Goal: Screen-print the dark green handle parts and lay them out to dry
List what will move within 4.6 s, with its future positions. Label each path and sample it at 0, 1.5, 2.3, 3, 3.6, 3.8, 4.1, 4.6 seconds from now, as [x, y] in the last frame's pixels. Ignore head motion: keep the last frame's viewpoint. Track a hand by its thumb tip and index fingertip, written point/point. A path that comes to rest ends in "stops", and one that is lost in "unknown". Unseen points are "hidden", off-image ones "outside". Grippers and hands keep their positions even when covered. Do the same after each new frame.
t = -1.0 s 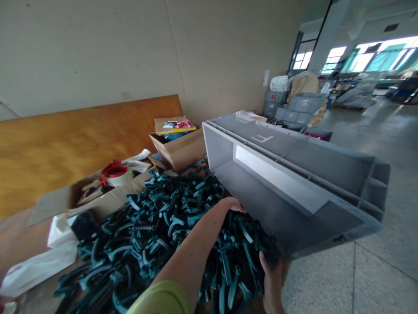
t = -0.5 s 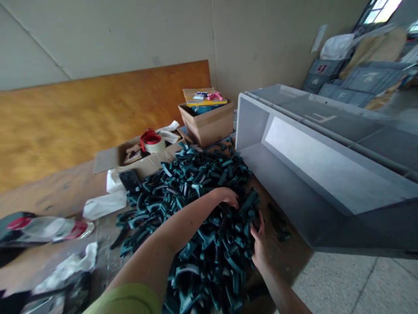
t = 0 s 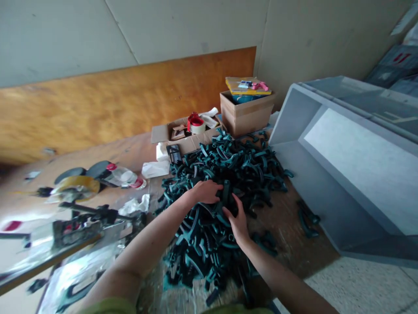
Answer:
screen-printing frame with yellow edge: [39, 266] [39, 266] [39, 266] [39, 266] [39, 266] [39, 266] outside outside
bunch of dark green handle parts: [225, 201] [204, 249] [199, 249] [199, 249] hidden hidden hidden hidden
left hand: [218, 199]/[221, 191] [188, 282]/[186, 267] [157, 216]/[157, 212] [146, 264]/[150, 247] outside outside outside outside
right hand: [224, 209]/[232, 195] [237, 246]/[218, 243] [243, 252]/[233, 240] [237, 251]/[233, 239] [243, 262]/[251, 242] [201, 280]/[213, 257] [94, 296]/[112, 272] [65, 265]/[52, 251]

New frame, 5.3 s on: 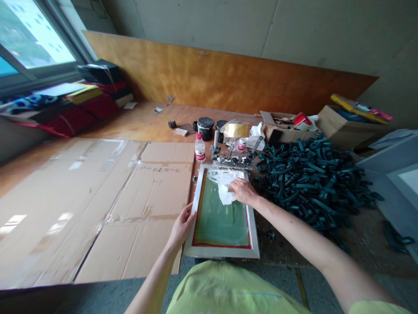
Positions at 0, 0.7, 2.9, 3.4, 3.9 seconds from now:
screen-printing frame with yellow edge: [222, 212] [222, 213] [236, 158] [223, 212] [221, 212]
small squeegee: [231, 187] [232, 199] hidden [229, 168] [237, 191]
left hand: [195, 212]/[194, 205] [196, 212]/[194, 205] [182, 153]/[191, 164] [196, 212]/[189, 203] [195, 213]/[191, 206]
right hand: [235, 190]/[231, 191] [237, 199]/[233, 202] [236, 199]/[230, 195] [233, 174]/[231, 164] [241, 195]/[236, 198]

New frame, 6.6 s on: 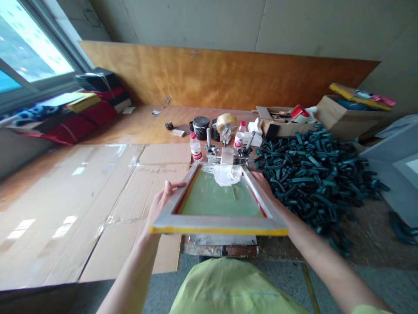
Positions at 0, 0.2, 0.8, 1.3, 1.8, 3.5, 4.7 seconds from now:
screen-printing frame with yellow edge: [220, 195] [218, 209] [218, 209] [217, 210] [223, 159] [220, 196] [218, 209]
small squeegee: [227, 157] [226, 163] [233, 186] [226, 175] hidden [228, 158] [230, 186]
left hand: [172, 184]/[183, 187] [189, 210]/[186, 201] [190, 210]/[189, 204] [190, 209]/[187, 202] [169, 153]/[183, 157] [175, 183]/[184, 184] [190, 207]/[188, 202]
right hand: [248, 180]/[242, 174] [235, 168]/[233, 157] [237, 191]/[233, 194] [227, 181]/[221, 173] [242, 184]/[243, 182] unknown

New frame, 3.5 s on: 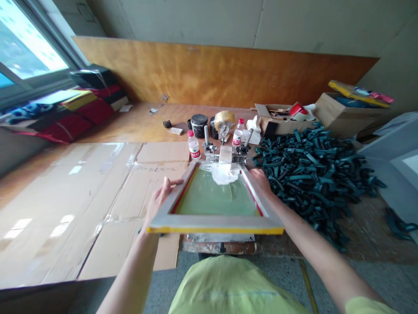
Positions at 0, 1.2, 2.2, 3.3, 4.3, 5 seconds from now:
screen-printing frame with yellow edge: [217, 194] [215, 207] [216, 146] [216, 146] [216, 196] [216, 207]
small squeegee: [225, 155] [228, 184] hidden hidden [226, 154] [231, 191]
dark green handle part: hidden hidden [210, 201] [147, 237] [136, 240] [136, 240]
left hand: [172, 181]/[182, 182] [188, 205]/[186, 200] [207, 205]/[211, 209] [150, 210]/[152, 216] [169, 185]/[180, 186] [188, 211]/[185, 204]

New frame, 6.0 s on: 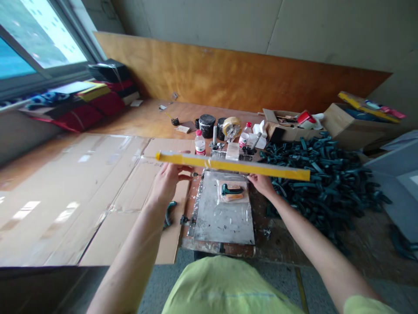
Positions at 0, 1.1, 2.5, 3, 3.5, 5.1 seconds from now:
screen-printing frame with yellow edge: [230, 166] [232, 148] stops
dark green handle part: [169, 212] [169, 212] [169, 212] [169, 212] [169, 212] [155, 140]
dark green handle part: [158, 216] [158, 216] [158, 216] [158, 216] [158, 216] [140, 134]
dark green handle part: [150, 222] [150, 222] [150, 222] [150, 222] [150, 222] [134, 133]
dark green handle part: [139, 232] [139, 232] [139, 232] [139, 232] [139, 232] [127, 134]
dark green handle part: [231, 190] [231, 204] [188, 218] [134, 250] [132, 239] [131, 145]
left hand: [174, 153]/[190, 157] [232, 228]/[233, 233] [191, 221]/[201, 224] [134, 246]/[145, 254] [139, 236]/[137, 241] [157, 151]/[149, 146]
right hand: [247, 177]/[247, 173] [232, 210]/[232, 206] [213, 227]/[204, 222] [178, 219]/[173, 216] [196, 220]/[192, 219] unknown

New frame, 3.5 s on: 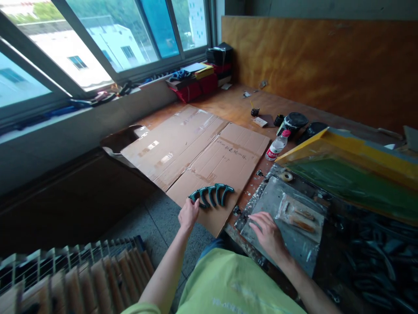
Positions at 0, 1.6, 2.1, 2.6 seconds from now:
dark green handle part: [225, 194] [233, 125] stops
dark green handle part: [217, 194] [228, 117] [235, 121] hidden
dark green handle part: [210, 195] [223, 115] [230, 120] hidden
dark green handle part: [202, 197] [219, 114] [227, 119] hidden
dark green handle part: [195, 198] [214, 123] hidden hidden
left hand: [200, 200]/[197, 202] [230, 135]/[226, 129] unknown

